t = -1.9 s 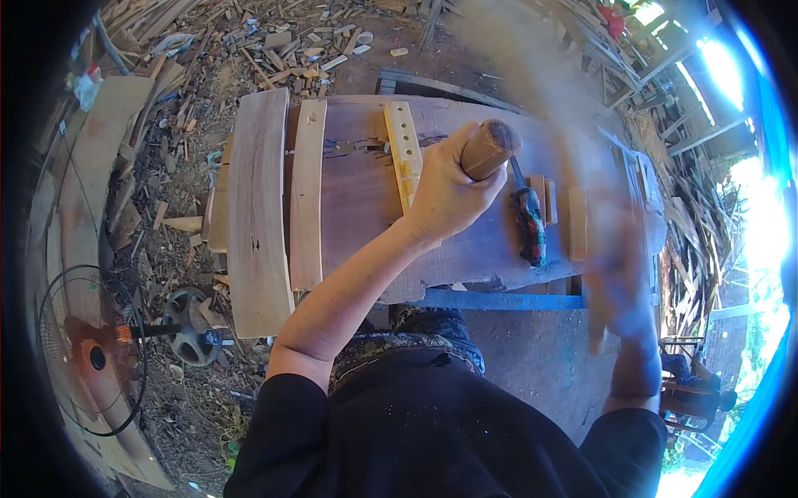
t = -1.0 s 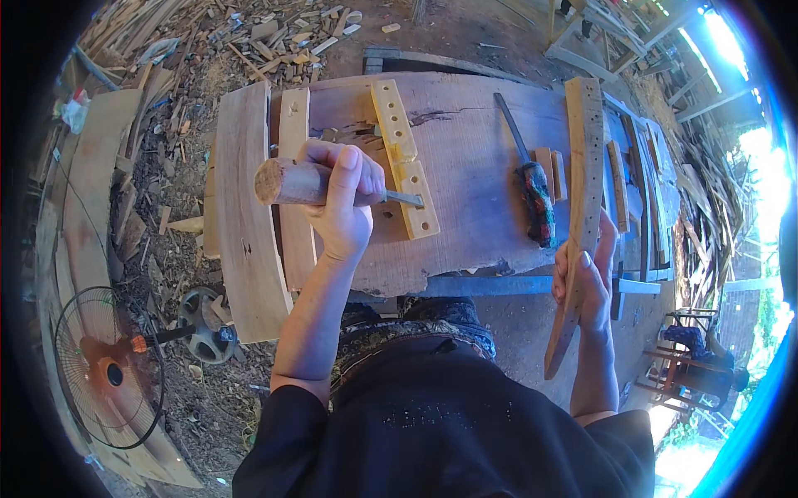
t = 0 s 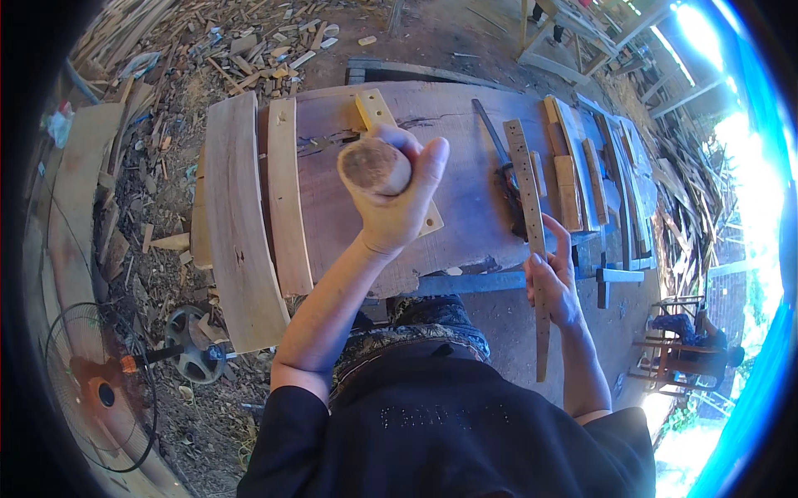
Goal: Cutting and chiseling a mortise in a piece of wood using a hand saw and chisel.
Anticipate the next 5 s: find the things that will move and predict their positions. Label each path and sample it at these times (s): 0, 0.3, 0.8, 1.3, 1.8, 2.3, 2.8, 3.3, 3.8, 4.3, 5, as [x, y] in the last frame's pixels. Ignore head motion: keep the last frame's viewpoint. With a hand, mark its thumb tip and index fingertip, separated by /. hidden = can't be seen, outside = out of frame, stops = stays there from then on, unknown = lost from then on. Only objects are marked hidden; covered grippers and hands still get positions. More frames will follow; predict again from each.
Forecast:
wooden-handled chisel: [380, 172] [377, 180] [401, 179] [506, 209] [512, 215] [509, 219] [503, 194] [497, 178] [496, 166] [515, 223] [482, 181]
curved wooden striking stick: [535, 237] [535, 238] [526, 231] [632, 201] [654, 235] [647, 233] [681, 284] [650, 221] [596, 180] [628, 233] [660, 172]
left hand: [438, 147]/[411, 160] [432, 158]/[406, 170] [447, 152]/[428, 166] [548, 213]/[539, 190] [557, 226]/[552, 204] [555, 233]/[550, 206] [547, 201]/[531, 180] [536, 174]/[526, 153] [531, 158]/[523, 145] [550, 242]/[553, 218] [519, 173]/[502, 175]
right hand: [533, 256]/[543, 218] [534, 260]/[545, 221] [523, 258]/[537, 210] [620, 262]/[640, 196] [633, 300]/[608, 274] [626, 298]/[631, 249] [616, 320]/[658, 258] [625, 292]/[645, 234] [596, 239]/[610, 176] [631, 258]/[629, 223] [643, 243]/[660, 171]

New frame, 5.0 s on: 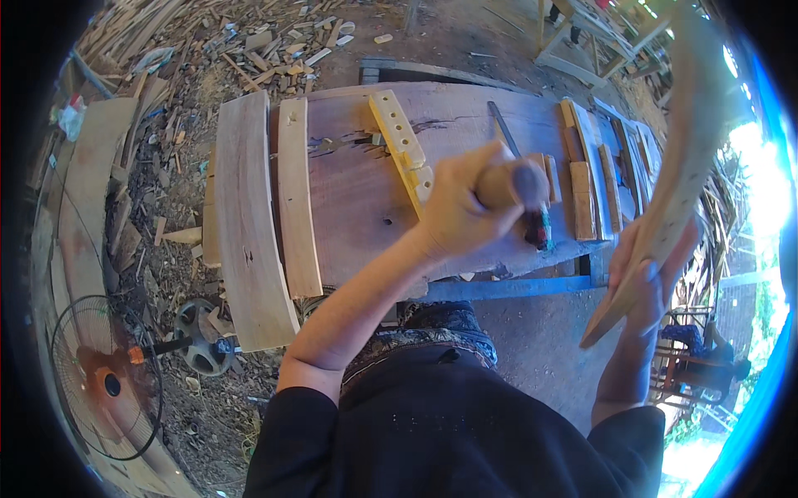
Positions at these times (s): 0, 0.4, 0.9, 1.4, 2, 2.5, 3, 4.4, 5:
wooden-handled chisel: [493, 189] [474, 153] [405, 130] [435, 132] [464, 130] [450, 132] [388, 146] [443, 146] [472, 133]
curved wooden striking stick: [676, 187] [685, 190] [598, 212] [593, 207] [639, 185] [680, 185] [610, 187] [526, 151] [567, 163]
left hand: [531, 183]/[513, 184] [509, 161]/[510, 146] [465, 122]/[440, 131] [480, 134]/[458, 145] [499, 138]/[487, 142] [486, 146]/[479, 142] [445, 143]/[420, 146] [478, 150]/[470, 151] [494, 144]/[488, 138]
right hand: [654, 262]/[676, 184] [646, 242]/[656, 157] [598, 258]/[603, 196] [596, 250]/[596, 192] [660, 222]/[646, 154] [643, 266]/[634, 186] [620, 234]/[619, 172] [566, 248]/[569, 144] [582, 215]/[588, 139]

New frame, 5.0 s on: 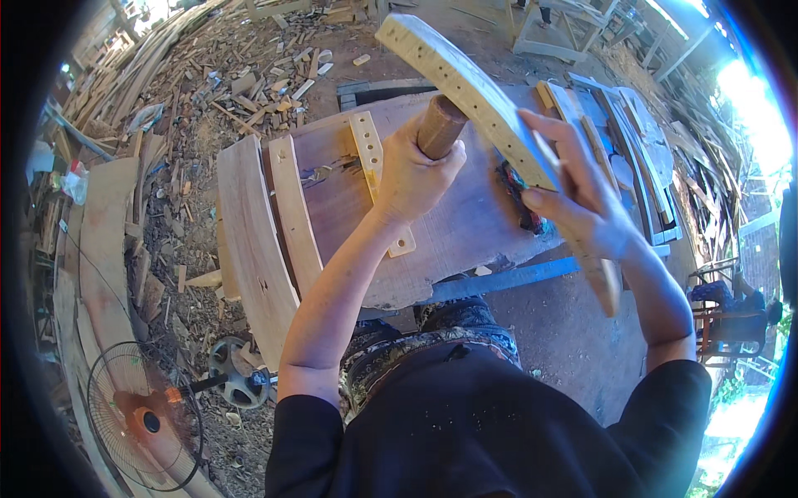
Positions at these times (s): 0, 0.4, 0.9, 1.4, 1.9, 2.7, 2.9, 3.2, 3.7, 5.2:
wooden-handled chisel: [435, 137] [435, 136] [447, 129] [400, 137] [321, 186] [328, 188] [330, 186] [331, 179] [352, 168] [363, 206]
curved wooden striking stick: [520, 143] [581, 140] [526, 144] [575, 153] [553, 159] [361, 169] [470, 95] [480, 107] [420, 149] [515, 228]
yellow wood piece with holes: [374, 168] [374, 168] [374, 168] [374, 168] [374, 168] [374, 168] [374, 168] [374, 168] [374, 168] [360, 181]
left hand: [458, 142]/[451, 138] [459, 142]/[449, 146] [461, 140]/[450, 142] [434, 144]/[422, 148] [362, 160]/[344, 169] [370, 172]/[352, 181] [378, 174]/[366, 173] [376, 165]/[367, 167] [396, 152]/[386, 159] [379, 219]/[351, 209]
right hand: [544, 190]/[539, 115] [575, 180]/[572, 94] [543, 180]/[543, 116] [579, 170]/[567, 129] [564, 188]/[555, 140] [448, 224]/[436, 64] [459, 210]/[421, 70] [467, 207]/[452, 62] [469, 213]/[453, 126] [509, 237]/[521, 207]

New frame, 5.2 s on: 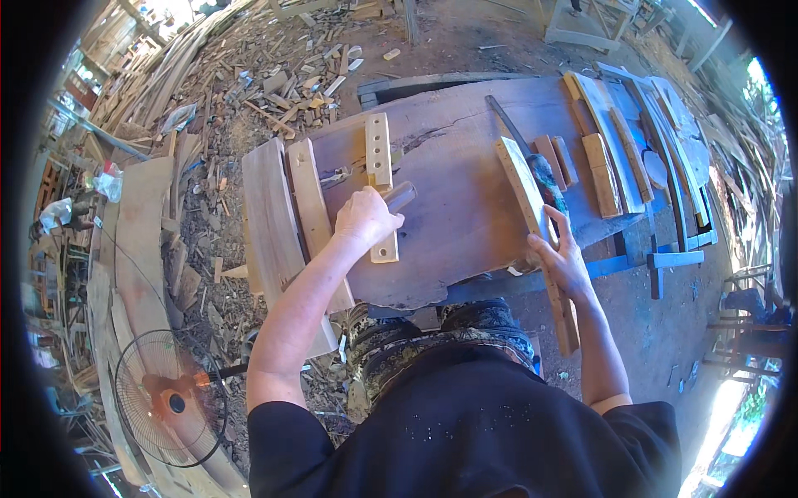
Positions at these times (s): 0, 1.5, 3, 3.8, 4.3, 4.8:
wooden-handled chisel: [384, 205] [465, 216] [412, 184] [413, 183] [409, 187] [418, 183]
curved wooden striking stick: [539, 230] [545, 262] [653, 157] [699, 218] [629, 173] [597, 143]
yellow wood piece with holes: [380, 181] [400, 231] stops
left hand: [400, 218]/[373, 208] [511, 221]/[501, 191] [454, 159]/[424, 148] [448, 156]/[429, 152] [441, 160]/[424, 154] [444, 164]/[427, 159]
right hand: [531, 240]/[546, 208] [531, 254]/[542, 224] [637, 191]/[635, 162] [680, 212]/[653, 149] [638, 208]/[629, 148] [596, 214]/[613, 159]

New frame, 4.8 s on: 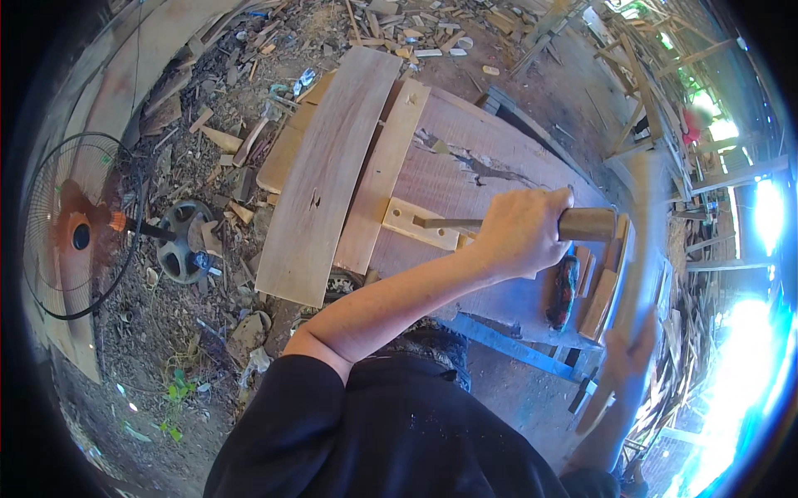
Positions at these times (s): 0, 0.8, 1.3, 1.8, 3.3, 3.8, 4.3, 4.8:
wooden-handled chisel: [524, 224] [516, 231] [500, 249] [474, 113] [391, 189] [430, 156] [472, 162] [476, 164]
curved wooden striking stick: [638, 293] [698, 311] [617, 309] [600, 312] [606, 256] [590, 221] [576, 197] [723, 237]
left hand: [555, 229]/[550, 215] [554, 241]/[552, 226] [530, 267]/[532, 255] [541, 132]/[510, 133] [447, 179]/[426, 179] [485, 161]/[460, 163] [517, 175]/[501, 174] [514, 175]/[509, 163]
right hand: [608, 336]/[636, 307] [632, 327]/[657, 299] [601, 329]/[620, 313] [573, 331]/[585, 317] [564, 302]/[587, 269] [553, 283]/[578, 264] [619, 262]/[671, 172] [689, 255]/[689, 197]

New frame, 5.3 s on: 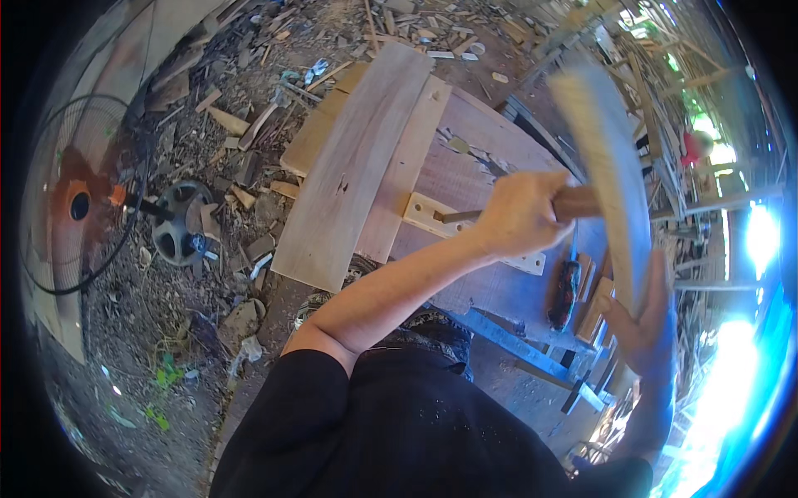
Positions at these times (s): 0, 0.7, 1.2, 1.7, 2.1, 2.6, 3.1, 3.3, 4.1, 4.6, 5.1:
wooden-handled chisel: [529, 209] [531, 233] [526, 250] [495, 135] [459, 134] [516, 113] [526, 137] [522, 140] [532, 155] [563, 187] [564, 205]
curved wooden striking stick: [626, 230] [613, 297] [625, 327] [549, 254] [510, 271] [510, 274] [514, 301] [519, 303] [609, 252] [664, 257] [669, 285]
yellow wood piece with holes: [464, 229] [464, 229] [464, 229] [464, 229] [474, 229] [478, 233] [475, 249] stops
left hand: [564, 214]/[560, 200] [563, 248]/[562, 234] [553, 270]/[553, 258] [539, 149]/[511, 146] [501, 102]/[482, 106] [560, 103]/[535, 103] [565, 134]/[544, 136] [563, 138]/[543, 139] [563, 157]/[550, 158] [589, 186]/[586, 180] [593, 207]/[590, 199]
right hand: [631, 297]/[660, 258] [605, 312]/[614, 302] [611, 327]/[611, 322] [536, 277]/[556, 270] [503, 311]/[528, 300] [488, 313]/[513, 309] [485, 339]/[502, 334] [493, 339]/[508, 333] [572, 301]/[592, 288] [629, 289]/[649, 272] [642, 300]/[651, 276]

